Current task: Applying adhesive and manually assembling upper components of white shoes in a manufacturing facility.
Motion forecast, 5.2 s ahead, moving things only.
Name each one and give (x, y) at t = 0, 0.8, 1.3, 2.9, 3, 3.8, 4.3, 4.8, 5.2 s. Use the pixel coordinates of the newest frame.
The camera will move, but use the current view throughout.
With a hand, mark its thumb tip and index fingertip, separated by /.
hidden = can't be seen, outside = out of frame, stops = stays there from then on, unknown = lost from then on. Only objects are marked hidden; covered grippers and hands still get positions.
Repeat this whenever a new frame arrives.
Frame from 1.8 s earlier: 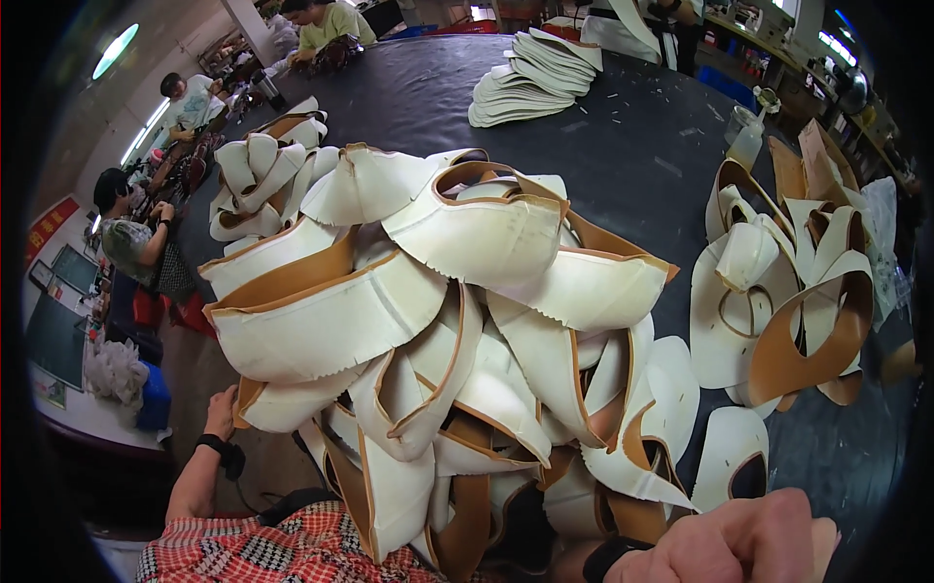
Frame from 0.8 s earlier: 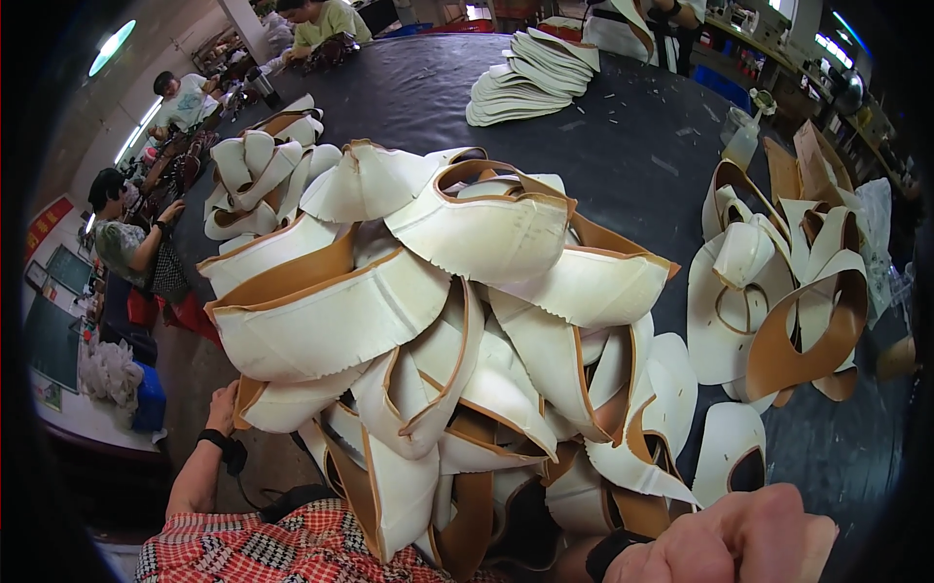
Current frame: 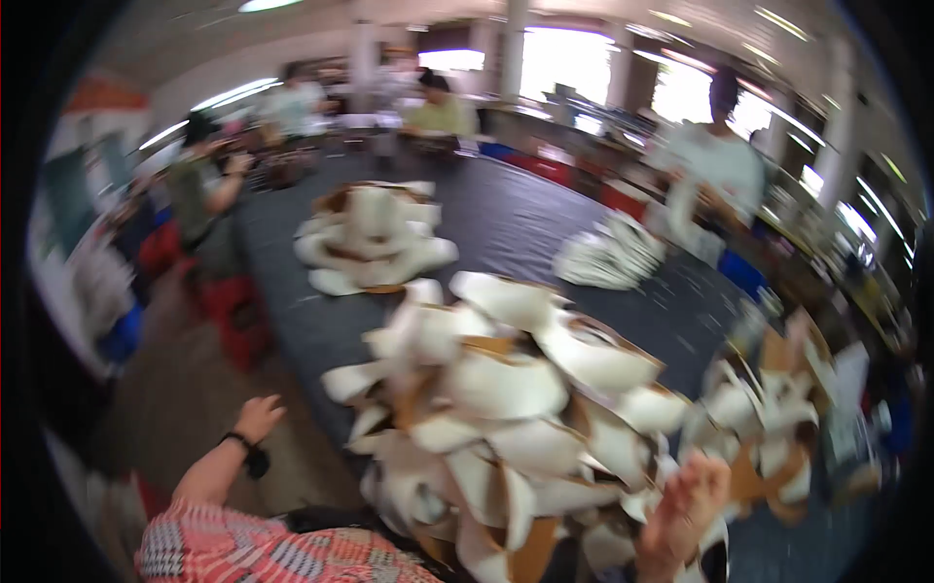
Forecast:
left hand: (288, 413)/(285, 399) (249, 432)/(245, 425) (265, 424)/(260, 415) (298, 453)/(295, 450) (307, 463)/(306, 459) (335, 461)/(340, 459) (334, 483)/(336, 485) (383, 571)/(389, 548) (426, 582)/(446, 554)
right hand: (711, 469)/(714, 470) (687, 412)/(701, 394) (650, 392)/(692, 355) outside outside outside unknown

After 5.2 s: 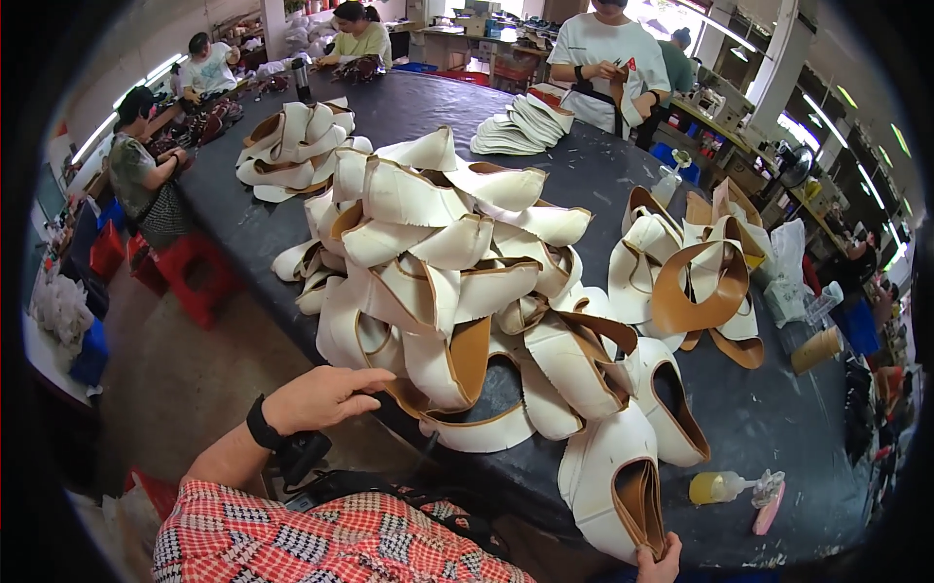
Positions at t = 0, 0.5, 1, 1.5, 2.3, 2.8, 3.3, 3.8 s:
left hand: (374, 404)/(386, 371) (437, 442)/(477, 425) (330, 532)/(225, 522) (293, 535)/(164, 507) (348, 527)/(261, 519) (458, 445)/(506, 392) (512, 440)/(549, 410) (519, 433)/(536, 422)
right hand: (644, 546)/(668, 532) (644, 547)/(674, 554) (521, 501)/(525, 492) (502, 491)/(504, 480) (505, 498)/(508, 486) (547, 496)/(554, 495) (666, 429)/(670, 427) (630, 411)/(632, 405)

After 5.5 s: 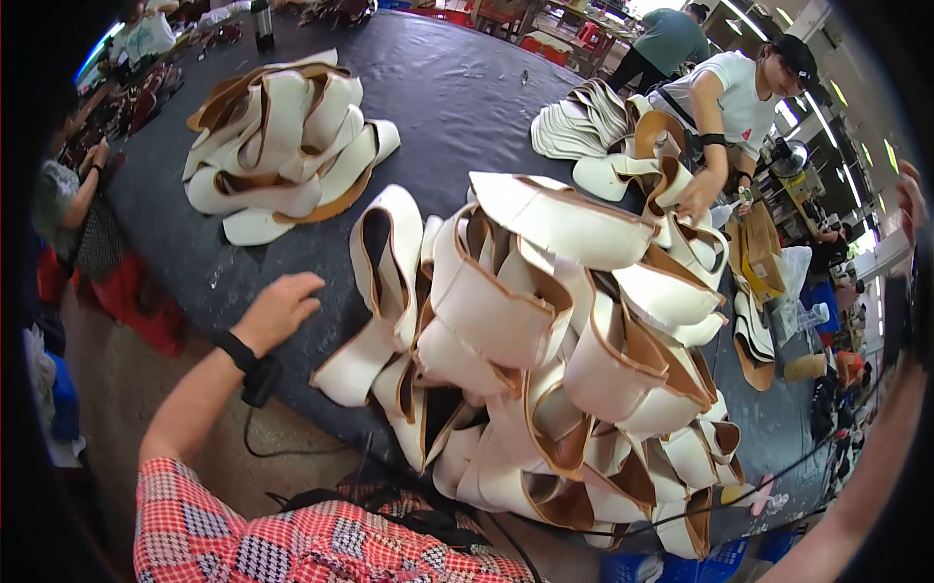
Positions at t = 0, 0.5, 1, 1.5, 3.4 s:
left hand: (315, 306)/(320, 284) (324, 321)/(330, 290) (311, 330)/(317, 301) (317, 327)/(321, 299) (325, 319)/(334, 292)
right hand: (893, 161)/(889, 154) (668, 149)/(665, 136) (596, 182)/(598, 159) (598, 188)/(602, 161) (849, 157)/(848, 148)

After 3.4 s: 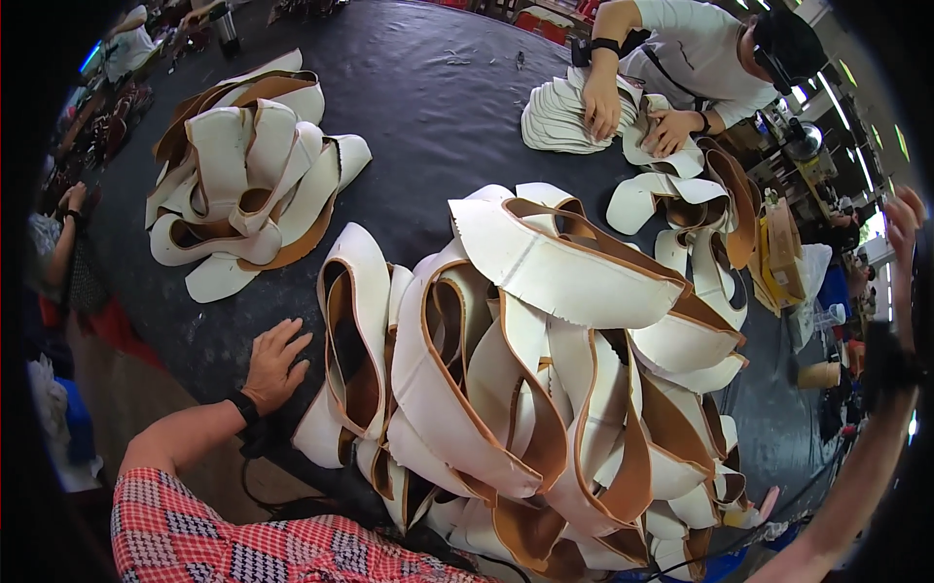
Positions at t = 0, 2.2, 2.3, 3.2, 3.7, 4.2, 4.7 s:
left hand: (300, 366)/(305, 337) (309, 372)/(315, 344) (314, 376)/(321, 351) (302, 402)/(311, 379) (299, 403)/(308, 380) (295, 406)/(304, 382) (287, 402)/(296, 376)

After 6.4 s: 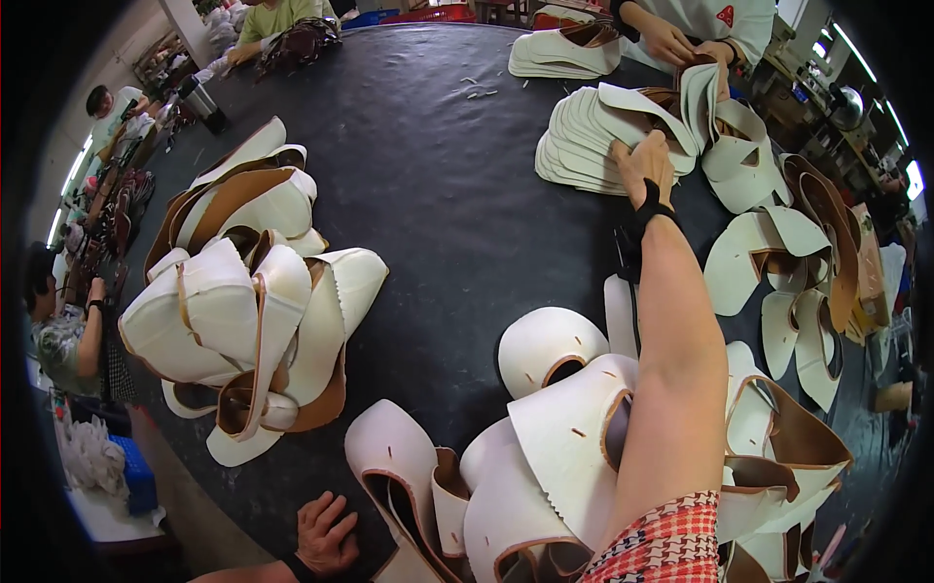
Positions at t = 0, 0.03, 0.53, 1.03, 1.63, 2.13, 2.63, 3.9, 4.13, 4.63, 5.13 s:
fanned stack of white shoe uppers: (610, 138) (609, 139) (607, 140) (602, 147) (624, 151) (626, 153) (606, 148) (613, 140) stops
left hand: (346, 540)/(350, 519) (346, 539)/(351, 519) (346, 540)/(351, 521) (352, 538)/(357, 519) (358, 547)/(362, 528) (358, 548)/(363, 531) (356, 547)/(360, 527) (368, 533)/(371, 514) (362, 524)/(362, 505) (357, 497)/(358, 477) (330, 499)/(337, 488)
right hand: (615, 140)/(652, 134) (617, 141)/(652, 136) (638, 133)/(640, 135) (662, 127)/(669, 135) (719, 176)/(711, 179) (721, 174)/(716, 179) (650, 163)/(652, 149) (630, 152)/(644, 138) (362, 429)/(356, 401) unknown

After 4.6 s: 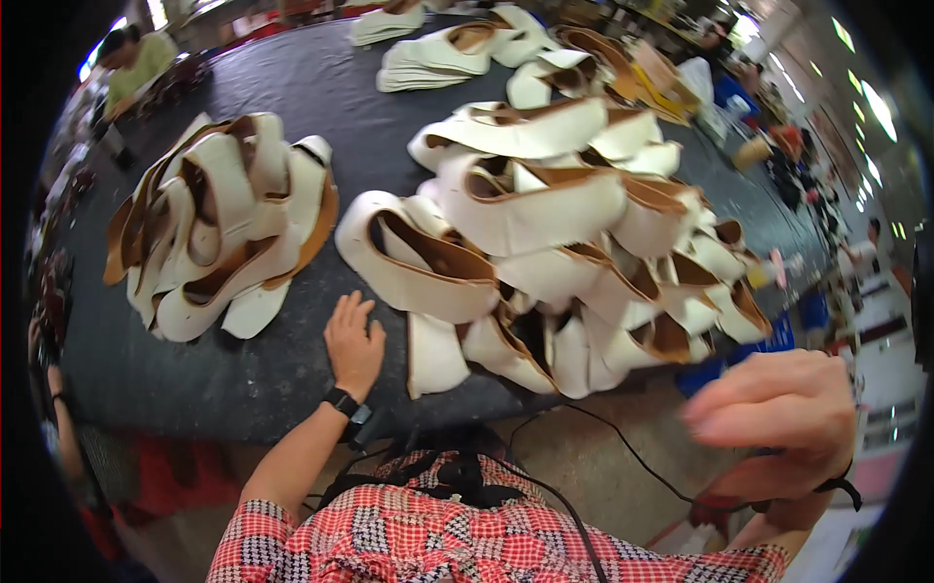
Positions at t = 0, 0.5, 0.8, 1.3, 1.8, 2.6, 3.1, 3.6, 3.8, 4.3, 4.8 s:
single white shoe upper with tan lining: hidden (753, 270) (753, 270) (753, 270) (753, 270) (760, 249) (736, 240) (739, 244) (743, 242) (748, 256) (753, 261)
left hand: (373, 326)/(368, 304) (356, 318)/(359, 300) (522, 383)/(538, 365) (630, 437)/(653, 416) (660, 411)/(671, 392) (713, 422)/(716, 404) (710, 405)/(715, 386) (725, 381)/(730, 363) (732, 378)/(736, 361) (766, 356)/(768, 340) (758, 351)/(761, 338)
right hand: (711, 481)/(708, 432) (784, 476)/(777, 480) (752, 432)/(749, 432) (755, 359)/(771, 346) (777, 320)/(775, 309) (752, 261)/(756, 247) (742, 271)/(750, 254) (751, 273)/(751, 266) (745, 268)/(748, 266) (745, 286)/(745, 283) (757, 307)/(760, 293)

